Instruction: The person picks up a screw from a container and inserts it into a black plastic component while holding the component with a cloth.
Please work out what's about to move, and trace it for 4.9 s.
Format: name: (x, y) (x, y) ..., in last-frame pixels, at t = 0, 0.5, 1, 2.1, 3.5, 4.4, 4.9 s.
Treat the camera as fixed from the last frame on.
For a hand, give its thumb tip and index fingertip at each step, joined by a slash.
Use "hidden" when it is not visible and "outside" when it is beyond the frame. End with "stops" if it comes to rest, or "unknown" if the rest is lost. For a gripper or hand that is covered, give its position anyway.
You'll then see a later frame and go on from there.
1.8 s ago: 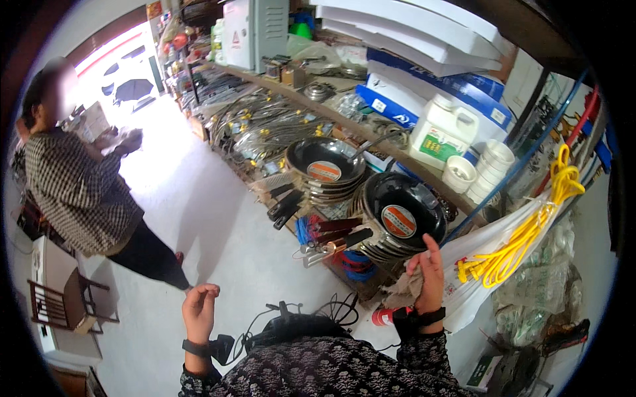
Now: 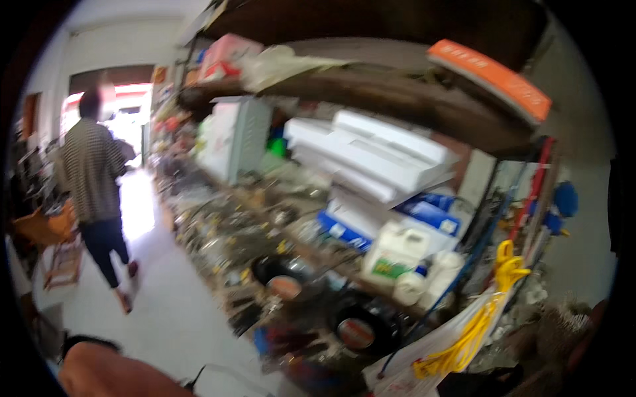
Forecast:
grey-beige cloth: (556, 337) (469, 394) (384, 394) outside outside outside (402, 382)
right hand: (433, 304)/(445, 270) (418, 329)/(435, 292) (404, 396)/(413, 357) outside outside (369, 392)/(369, 389) (389, 370)/(400, 344)

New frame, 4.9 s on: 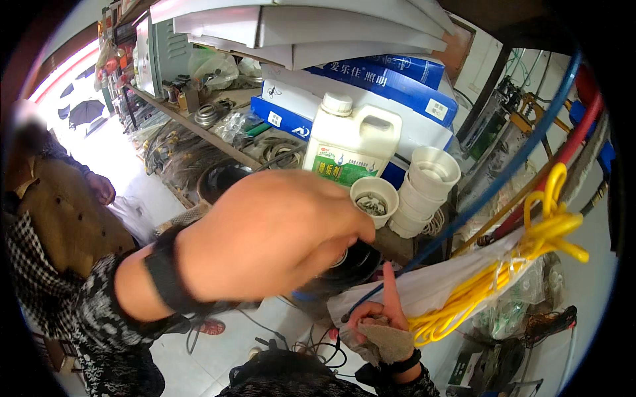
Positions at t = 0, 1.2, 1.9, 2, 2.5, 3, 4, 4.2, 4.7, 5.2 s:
grey-beige cloth: (383, 340) (413, 332) (411, 332) (412, 330) (406, 335) (386, 352) (251, 344) stops
small metal screw: hidden hidden hidden hidden (341, 198) (246, 265) (217, 310) stops
left hand: (339, 241)/(357, 235) (350, 189)/(352, 187) (360, 194)/(360, 191) (361, 192)/(362, 188) (327, 206)/(337, 195) (240, 276)/(243, 261) (214, 321)/(210, 305) (213, 320)/(208, 299) (211, 314)/(208, 300) (215, 318)/(209, 303)
right hand: (362, 322)/(385, 271) (389, 321)/(396, 271) (391, 319)/(392, 275) (389, 319)/(392, 272) (392, 314)/(391, 274) (366, 328)/(376, 282) (225, 312)/(224, 306) stops

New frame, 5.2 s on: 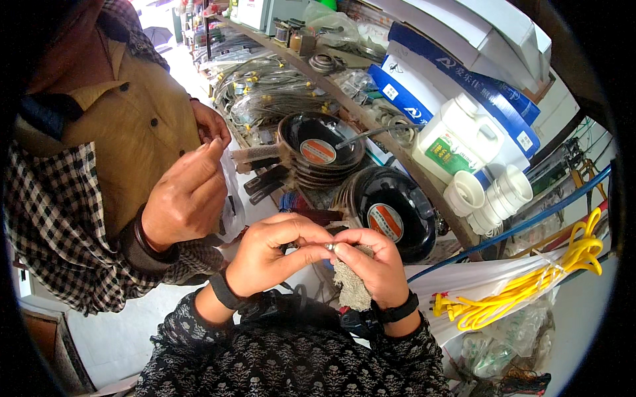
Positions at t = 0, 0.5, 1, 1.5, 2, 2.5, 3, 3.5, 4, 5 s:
grey-beige cloth: (352, 286) (355, 286) (354, 290) (356, 291) (358, 299) (358, 298) (353, 303) (344, 290) (389, 255) (352, 279)
small metal screw: (330, 246) (333, 246) (327, 253) (328, 253) (334, 265) (338, 265) (325, 267) (322, 275) (315, 262) (328, 251)
left hand: (325, 256)/(327, 239) (330, 259)/(332, 242) (328, 260)/(333, 243) (335, 266)/(336, 250) (334, 275)/(337, 259) (333, 278)/(341, 263) (333, 277)/(321, 268) (324, 261)/(311, 272) (319, 241)/(306, 273) (323, 254)/(326, 244)
right hand: (337, 249)/(332, 245) (341, 249)/(333, 244) (336, 252)/(327, 244) (337, 258)/(329, 247) (341, 269)/(332, 259) (344, 267)/(333, 259) (337, 274)/(327, 267) (324, 285)/(329, 274) (326, 269)/(332, 262) (336, 264)/(336, 250)

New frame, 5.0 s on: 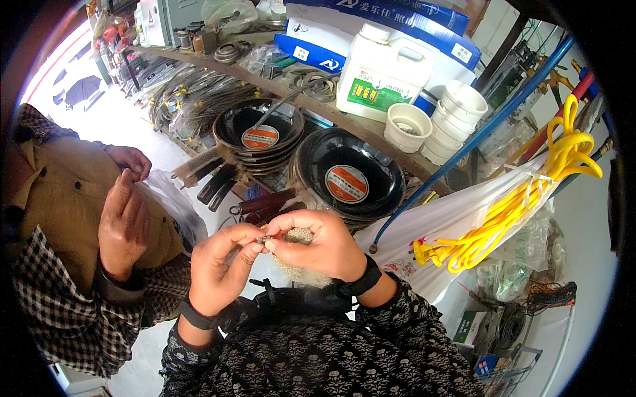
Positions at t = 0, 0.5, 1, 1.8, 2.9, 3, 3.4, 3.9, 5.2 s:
grey-beige cloth: (298, 260) (295, 250) (318, 223) (407, 172) (384, 204) (365, 233) (421, 301) (428, 341) (442, 383)
left hand: (259, 244)/(258, 233) (263, 247)/(258, 236) (219, 225)/(232, 231) (180, 218)/(191, 206) (179, 233)/(179, 224) (183, 238)/(184, 231) (163, 245)/(165, 245) (76, 379)/(85, 386) outside
right hand: (275, 250)/(271, 236) (276, 249)/(274, 235) (297, 218)/(298, 209) (405, 142)/(409, 135) (383, 162)/(386, 145) (368, 193)/(365, 175) (452, 268)/(441, 248) (457, 325)/(460, 300) (458, 369)/(463, 348)

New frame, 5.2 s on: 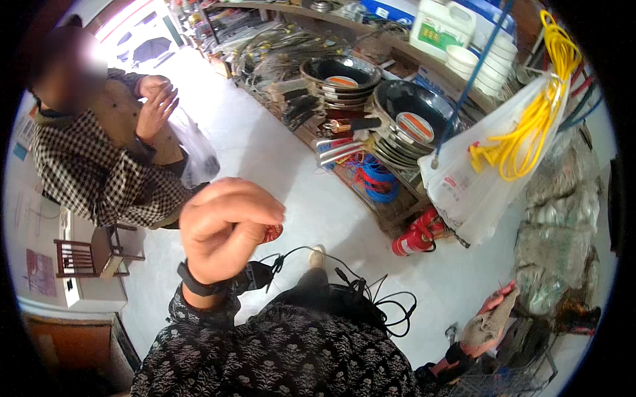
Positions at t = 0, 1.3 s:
grey-beige cloth: (487, 326) (487, 295)
left hand: (262, 213)/(274, 215) (225, 194)/(234, 190)
right hand: (506, 307)/(512, 285) (496, 294)/(500, 280)

